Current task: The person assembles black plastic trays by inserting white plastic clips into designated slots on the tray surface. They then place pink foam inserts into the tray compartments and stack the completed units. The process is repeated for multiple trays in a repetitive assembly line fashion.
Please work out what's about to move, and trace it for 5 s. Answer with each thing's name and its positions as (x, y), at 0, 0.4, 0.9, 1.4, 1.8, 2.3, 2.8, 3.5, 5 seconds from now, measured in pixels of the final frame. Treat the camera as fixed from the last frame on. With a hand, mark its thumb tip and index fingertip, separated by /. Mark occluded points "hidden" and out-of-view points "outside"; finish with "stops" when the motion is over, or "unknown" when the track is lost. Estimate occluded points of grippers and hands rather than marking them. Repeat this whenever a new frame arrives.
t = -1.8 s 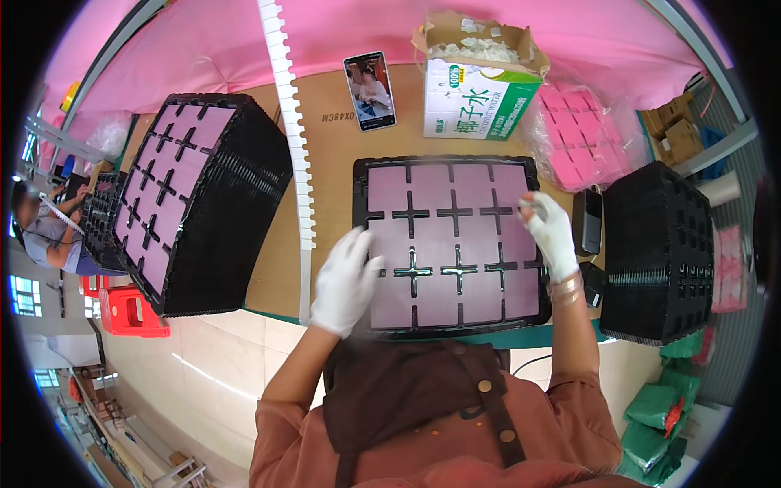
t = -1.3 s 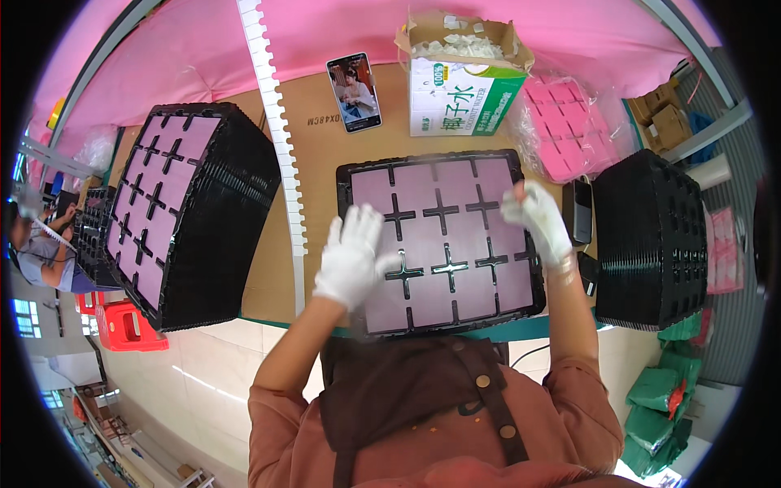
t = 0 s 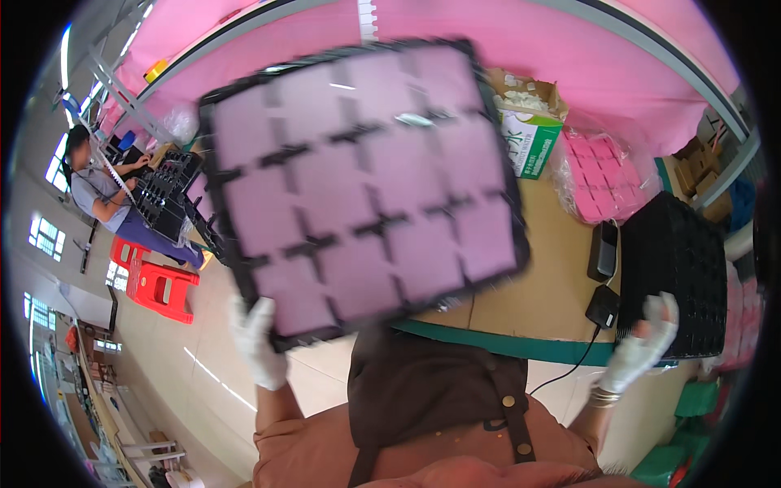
black tray lined with pink foam: (364, 185) (225, 173) (244, 172) stops
black plastic tray: (698, 278) (698, 278) (698, 278) (698, 278) (695, 286) (699, 273) (675, 283) (477, 254) (463, 242)
long white strip of tabs: (367, 18) (367, 18) (367, 18) (367, 18) (367, 18) (367, 18) (367, 18) (367, 18) (307, 126)
left hand: (266, 303)/(257, 283) (185, 237)/(187, 233) (209, 234)/(212, 235) (255, 220)/(218, 213) (595, 288)/(596, 257) (682, 301)/(658, 288) (630, 308)/(608, 259) (397, 304)/(386, 268) (315, 331)/(317, 327)
right hand: (649, 320)/(667, 299) (734, 340)/(723, 334) unknown

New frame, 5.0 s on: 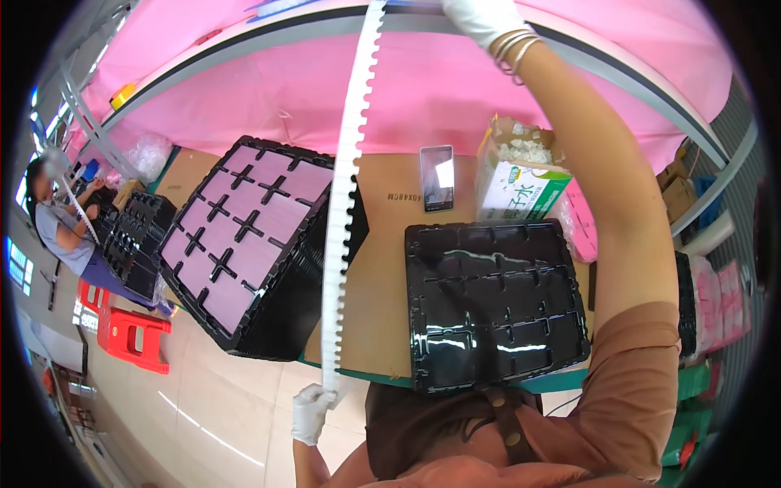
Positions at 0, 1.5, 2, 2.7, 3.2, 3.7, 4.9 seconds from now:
long white strip of tabs: (343, 189) (372, 184) (390, 190) (381, 190) (376, 190) (378, 198) (376, 223)
small white adhesive tab: hidden hidden hidden (412, 347) (434, 254) stops
left hand: (332, 395)/(332, 391) (395, 322)/(403, 317) (381, 324)/(392, 313) (387, 328)/(389, 317) (419, 310)/(419, 306) (420, 314)/(420, 308) (412, 312)/(416, 312)
right hand: outside (443, 338)/(437, 323) (406, 343)/(401, 333) (417, 349)/(421, 346) (443, 253)/(439, 251) (436, 252)/(443, 238) (455, 355)/(455, 351)

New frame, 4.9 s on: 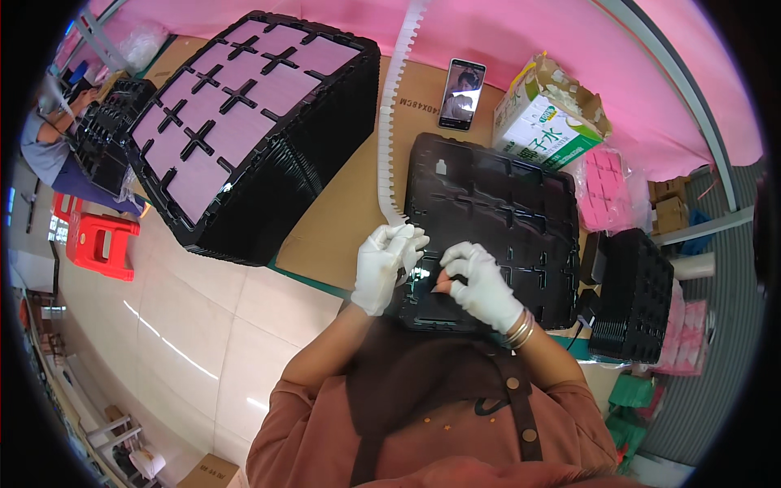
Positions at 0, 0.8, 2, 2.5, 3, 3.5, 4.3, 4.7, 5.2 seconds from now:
long white strip of tabs: (386, 122) (391, 114) (413, 90) (417, 101) (412, 111) (418, 101) (419, 109) stops
small white adhesive tab: hidden hidden hidden hidden (442, 272) (572, 281) (554, 295) stops
left hand: (408, 228)/(410, 229) (401, 241)/(406, 236) (422, 238)/(423, 241) (429, 236)/(432, 240) (420, 244)/(431, 241) (422, 238)/(424, 239) stops
right hand: (445, 287)/(446, 283) (408, 255)/(410, 247) (553, 202)/(561, 196) (542, 227)/(556, 215) (444, 271)/(453, 268) (579, 280)/(582, 276) (561, 297)/(566, 287) (561, 295)/(561, 285) (561, 296)/(562, 294)

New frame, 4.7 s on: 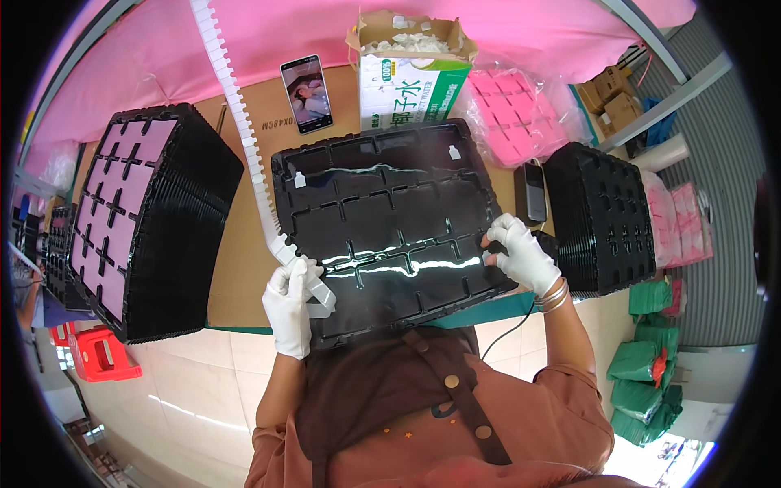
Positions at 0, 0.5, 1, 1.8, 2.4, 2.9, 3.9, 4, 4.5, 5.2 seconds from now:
long white strip of tabs: (248, 142) (251, 144) (253, 147) (254, 154) (242, 121) (241, 120) (242, 124) (238, 123) (243, 126) (239, 137)
right hand: (497, 253)/(491, 244) (499, 253)/(497, 253) (491, 259)/(498, 252) (506, 258)/(499, 258) (479, 59)/(475, 55) (469, 151)/(461, 150) (473, 109)/(471, 108) (473, 55)/(467, 53) (327, 167)/(310, 167) (318, 176)/(317, 175)

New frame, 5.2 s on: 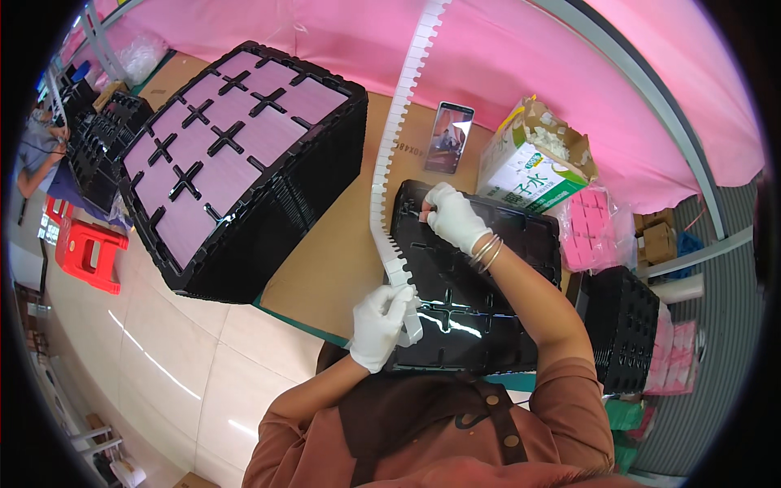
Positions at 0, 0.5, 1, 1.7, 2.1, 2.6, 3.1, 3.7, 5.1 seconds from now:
long white strip of tabs: (387, 146) (389, 150) (385, 166) (380, 176) (378, 182) (378, 184) (378, 188) (377, 187) (394, 145)
small white adhesive tab: (423, 216) (446, 220) hidden hidden hidden hidden hidden hidden hidden
left hand: (406, 294)/(410, 293) (406, 292)/(411, 293) (384, 272)/(393, 269) (390, 274)/(398, 274) (391, 274)/(400, 277) (390, 273)/(400, 275) (392, 271)/(401, 275) (391, 273)/(400, 274) (300, 317)/(297, 319)
right hand: (430, 216)/(430, 214) (460, 212)/(453, 213) (483, 276)/(468, 277) (428, 334)/(425, 330) (421, 334)/(421, 334) (420, 343)/(424, 337) (419, 337)/(421, 333) (424, 338)/(415, 338) (573, 247)/(574, 241)

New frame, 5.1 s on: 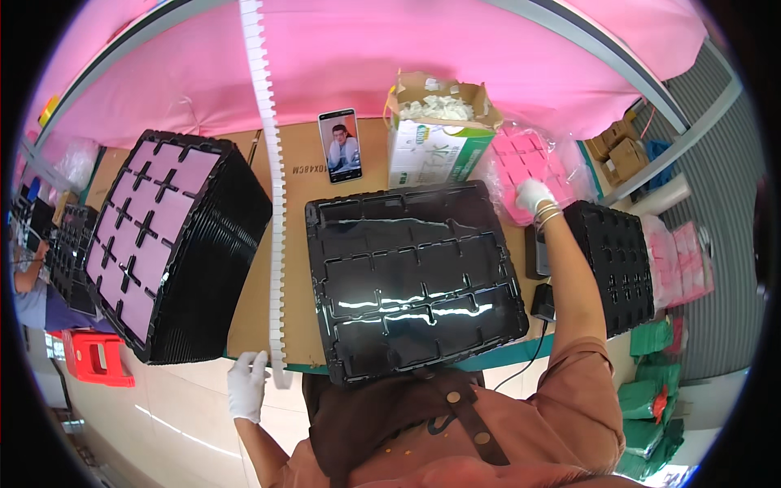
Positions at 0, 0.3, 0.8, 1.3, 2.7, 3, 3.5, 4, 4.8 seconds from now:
pink foam sheet: (532, 168) (532, 168) (532, 168) (530, 172) (425, 290) (419, 285) (422, 278) (432, 277) (421, 276)
left hand: (264, 357)/(265, 359) (251, 341)/(243, 333) (304, 301)/(314, 301) (343, 296)/(351, 299) (335, 290)/(332, 287) (335, 282)/(325, 266) (344, 271)/(332, 255) stops
right hand: (522, 198)/(521, 192) (513, 211)/(516, 206) (524, 185)/(522, 183) (503, 206)/(510, 201) (497, 265)/(499, 260) (480, 253)/(492, 251) (487, 251)/(491, 249) (509, 245)/(512, 243) (489, 250)/(494, 233)

